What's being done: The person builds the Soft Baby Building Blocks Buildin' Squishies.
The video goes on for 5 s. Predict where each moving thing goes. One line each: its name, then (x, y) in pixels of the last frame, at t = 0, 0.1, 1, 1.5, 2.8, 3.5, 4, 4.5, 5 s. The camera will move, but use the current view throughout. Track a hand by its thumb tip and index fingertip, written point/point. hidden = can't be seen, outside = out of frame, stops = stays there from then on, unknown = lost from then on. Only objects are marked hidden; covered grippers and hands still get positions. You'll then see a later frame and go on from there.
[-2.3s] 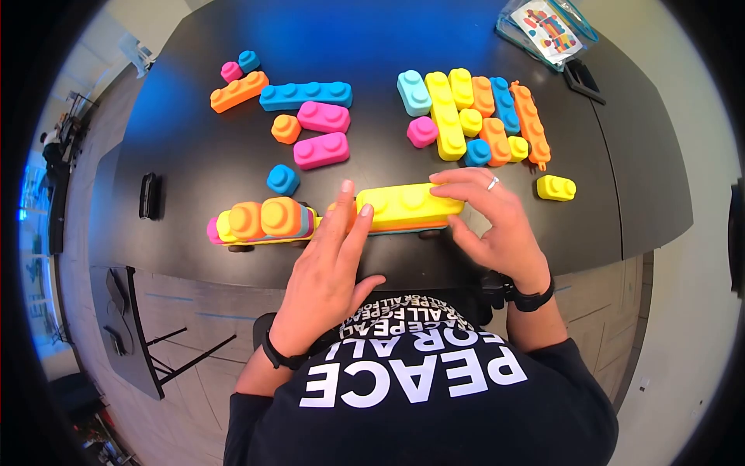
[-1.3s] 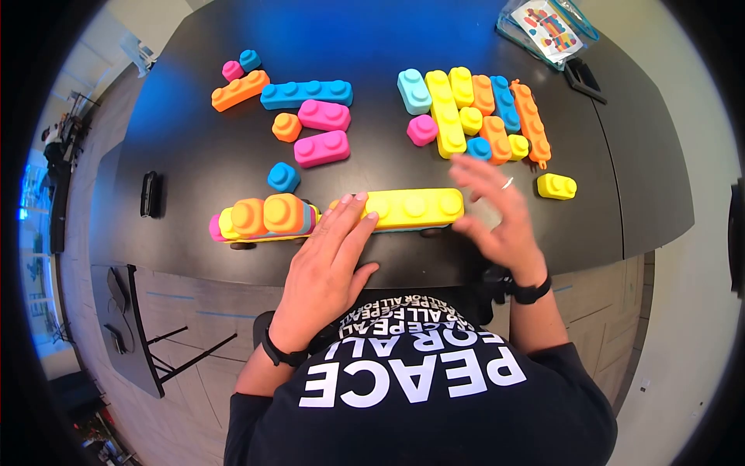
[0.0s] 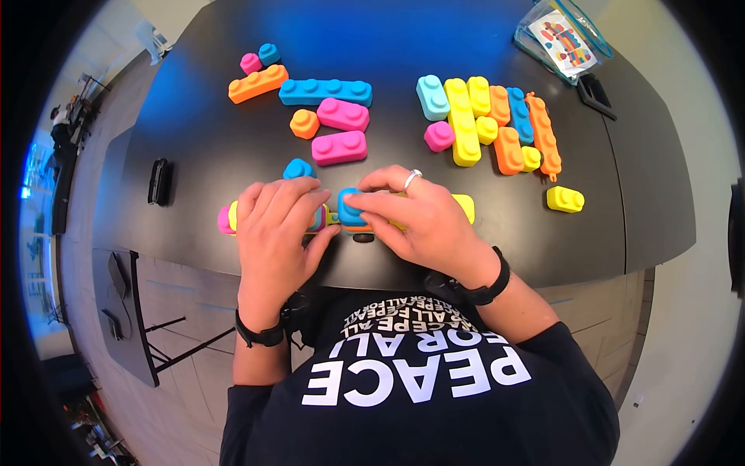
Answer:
multicolored toy block train: (331, 218) (331, 218) (333, 217) (333, 216) (284, 223) (284, 223) (394, 232) (396, 230) (404, 231)
pink two-stud block: (339, 148) (339, 148) (339, 148) (339, 148) (345, 150) (430, 188) (408, 206) (402, 205) (400, 206)
pink two-stud block: (343, 114) (343, 114) (343, 114) (343, 114) (348, 116) (445, 136) (490, 152) (477, 199) (470, 210)
left hand: (333, 228)/(325, 194) (334, 228)/(325, 194) (342, 228)/(329, 197) (339, 229)/(327, 197) (297, 238)/(268, 197) (375, 238)/(351, 164) (389, 225)/(406, 175) (386, 225)/(411, 187) (391, 228)/(408, 189)
right hand: (365, 221)/(353, 205) (365, 222)/(354, 207) (360, 228)/(359, 194) (365, 235)/(367, 156) (363, 163)/(353, 130) (451, 218)/(454, 172) (493, 196)/(506, 172) (494, 221)/(493, 187) (464, 231)/(475, 207)

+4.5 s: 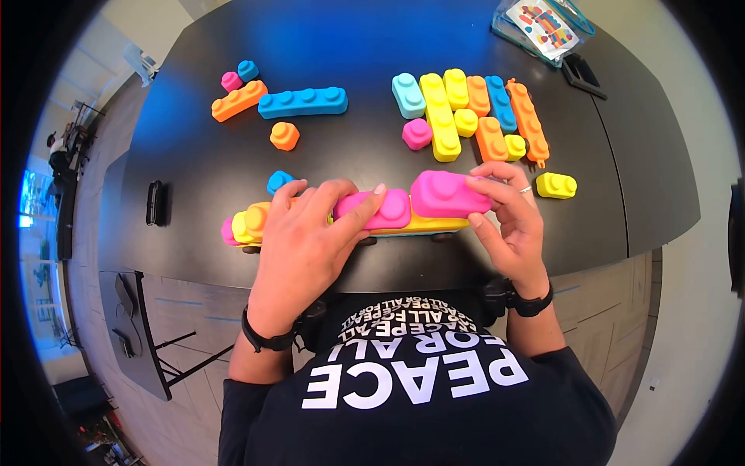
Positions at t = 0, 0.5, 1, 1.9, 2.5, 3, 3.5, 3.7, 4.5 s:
multicolored toy block train: (375, 233) (380, 233) (379, 231) (277, 225) (318, 233) (318, 233) (317, 234) (321, 238) (368, 237)
pink two-stud block: (374, 209) (372, 209) (374, 208) (380, 213) (349, 231) stops
pink two-stud block: (451, 195) (443, 206) (443, 206) (421, 200) (422, 229) stops
long blue four-stud block: (303, 103) (303, 103) (303, 103) (303, 103) (303, 103) (303, 100) (297, 108) (348, 183) (387, 200)
left hand: (361, 229)/(380, 189) (366, 232)/(377, 192) (369, 234)/(375, 193) (377, 233)/(382, 196) (250, 94)/(277, 40) (274, 109)/(291, 88) (242, 150)/(257, 89) (296, 215)/(312, 148) (347, 235)/(375, 163)
right hand: (472, 215)/(466, 180) (441, 228)/(450, 203) (435, 220)/(441, 198) (403, 233)/(411, 185) (442, 240)/(478, 160) (460, 245)/(480, 187) (440, 229)/(444, 187) (437, 238)/(450, 175) (421, 239)/(432, 173)

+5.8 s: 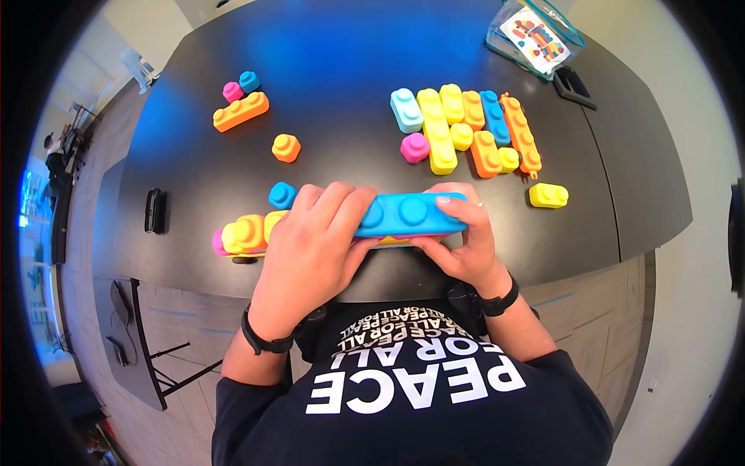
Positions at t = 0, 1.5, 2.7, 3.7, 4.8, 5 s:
multicolored toy block train: (384, 242) (326, 244) (349, 244) (279, 245) (233, 251) (228, 250)
yellow three-stud block: (393, 241) (393, 241) (393, 241) (310, 249) hidden hidden
pink two-stud block: (363, 236) (363, 236) (363, 236) (277, 248) hidden hidden
pink two-stud block: (417, 236) (417, 236) (417, 236) (337, 246) (343, 234) (344, 232)
long blue four-stud block: (390, 216) (381, 214) (378, 214) (288, 215) (247, 221) (238, 221)
orange one-stud block: (285, 148) (290, 153) (318, 217) (228, 220) (199, 226) (199, 226)
orange wheeled wagon base: (520, 135) (520, 135) (520, 135) (520, 135) (527, 106) (444, 187)
left hand: (365, 241)/(371, 194) (292, 172)/(305, 126) (334, 239)/(333, 184) (268, 252)/(223, 179) (342, 240)/(336, 203) (336, 236)/(331, 206)
right hand: (409, 242)/(435, 202) (419, 241)/(429, 201) (409, 248)/(423, 201) (343, 251)/(322, 203) (522, 129)/(537, 113) (473, 211)/(467, 176)

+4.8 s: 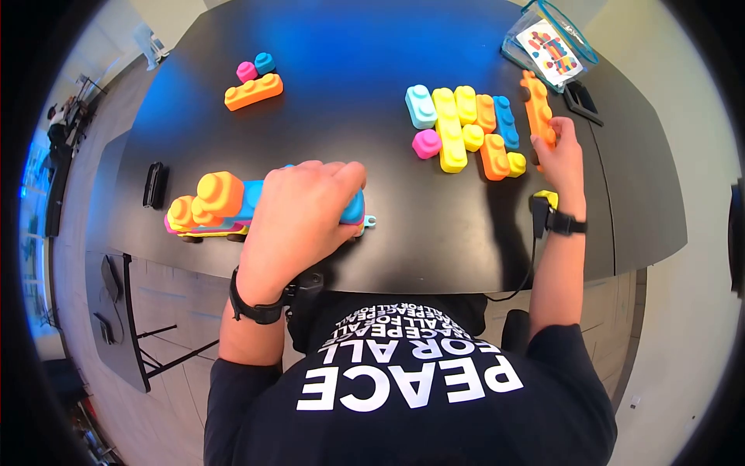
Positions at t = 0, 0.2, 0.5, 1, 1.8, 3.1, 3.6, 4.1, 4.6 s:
multicolored toy block train: (236, 230) (232, 228) (217, 228) (220, 228) (225, 229) (222, 213) (256, 212) stops
pink two-stud block: (357, 218) (358, 216) (347, 213) (347, 214) (348, 215) hidden (316, 210) stops
long blue four-stud block: (254, 200) (249, 197) (326, 207) (294, 203) (245, 198) (244, 181) (278, 180) stops
orange wheeled wagon base: (539, 114) (457, 182) (433, 227) (425, 225) (418, 225) (411, 217) (417, 216) (418, 217) (413, 224)
blue three-stud block: (506, 122) (506, 122) (506, 122) (506, 122) (506, 122) (506, 122) (505, 121) (515, 101) (406, 208)
left hand: (352, 226)/(351, 187) (346, 222)/(346, 191) (337, 231)/(336, 190) unknown
right hand: (532, 136)/(547, 122) (481, 209)/(479, 174) (452, 248)/(441, 219) (444, 246)/(433, 216) (434, 246)/(422, 218) (421, 238)/(410, 207) (513, 137)/(514, 123) (524, 127)/(527, 113) (438, 220)/(428, 199)

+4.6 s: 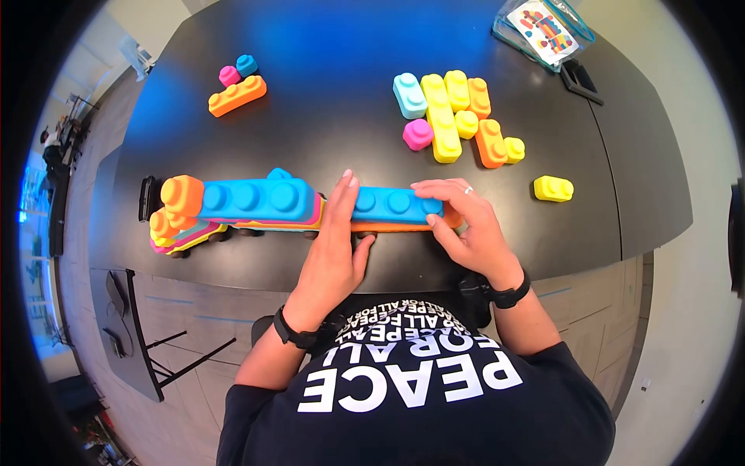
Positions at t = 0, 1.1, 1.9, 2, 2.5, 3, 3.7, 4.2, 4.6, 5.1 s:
orange wheeled wagon base: (402, 226) hidden (427, 217) (428, 217) (412, 230) (427, 230) stops
blue three-stud block: (396, 206) (413, 214) (398, 211) (400, 211) (406, 211) (422, 212) (427, 211) (427, 212) (425, 214) (410, 218)
yellow one-stud block: (513, 149) (513, 149) (519, 144) (507, 147) (441, 212) (454, 214) (459, 214) (459, 214) (459, 214) hidden
orange two-stud block: (490, 143) (490, 143) (490, 143) (490, 143) (490, 143) (490, 143) (490, 143) (503, 143) (468, 183) (453, 208)
left hand: (368, 239)/(356, 177) (401, 228)/(407, 180) (385, 230)/(389, 194) (386, 230)/(390, 195) (392, 229)/(395, 194) (405, 230)/(410, 194) (410, 231)/(413, 193) stops
right hand: (432, 216)/(419, 196) (409, 231)/(406, 206) (516, 153)/(517, 128) (500, 160)/(506, 130) (442, 230)/(434, 195) (449, 232)/(445, 198) (469, 191)/(478, 149) (500, 159)/(512, 133) (478, 200)/(474, 164) (454, 227)/(453, 197)

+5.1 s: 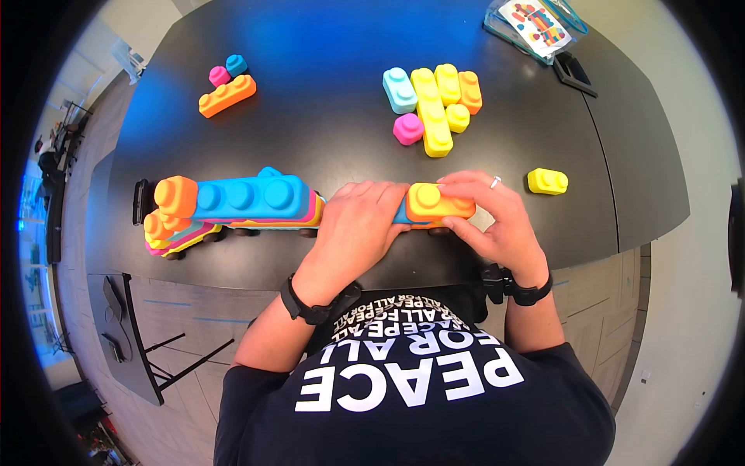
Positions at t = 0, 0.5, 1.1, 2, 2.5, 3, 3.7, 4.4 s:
multicolored toy block train: (239, 224) (239, 224) (239, 224) (214, 226) stops
long blue four-stud block: (243, 198) (243, 198) (243, 198) (214, 199) stops
orange wheeled wagon base: (424, 226) (424, 227) (427, 229) (377, 231) (370, 229) (371, 230) (402, 230) (402, 230)
blue three-stud block: (402, 213) (401, 213) (404, 213) (367, 226) stops
orange two-stud block: (469, 91) (469, 91) (474, 90) (373, 198) (372, 204) (375, 208) (371, 214) (371, 214)
yellow two-stud block: (447, 83) (447, 83) (447, 83) (447, 83) (447, 83) (447, 83) (447, 83) (471, 78)
left hand: (404, 226)/(405, 189) (404, 224)/(406, 189) (407, 226)/(410, 184) (330, 218)/(327, 180) (328, 217)/(325, 203) stops
right hand: (445, 222)/(444, 191) (451, 213)/(450, 183) (471, 101)/(481, 91) (390, 214)/(387, 181) (393, 226)/(401, 198) (394, 227)/(403, 204) (478, 127)/(473, 98) (475, 85)/(484, 75)

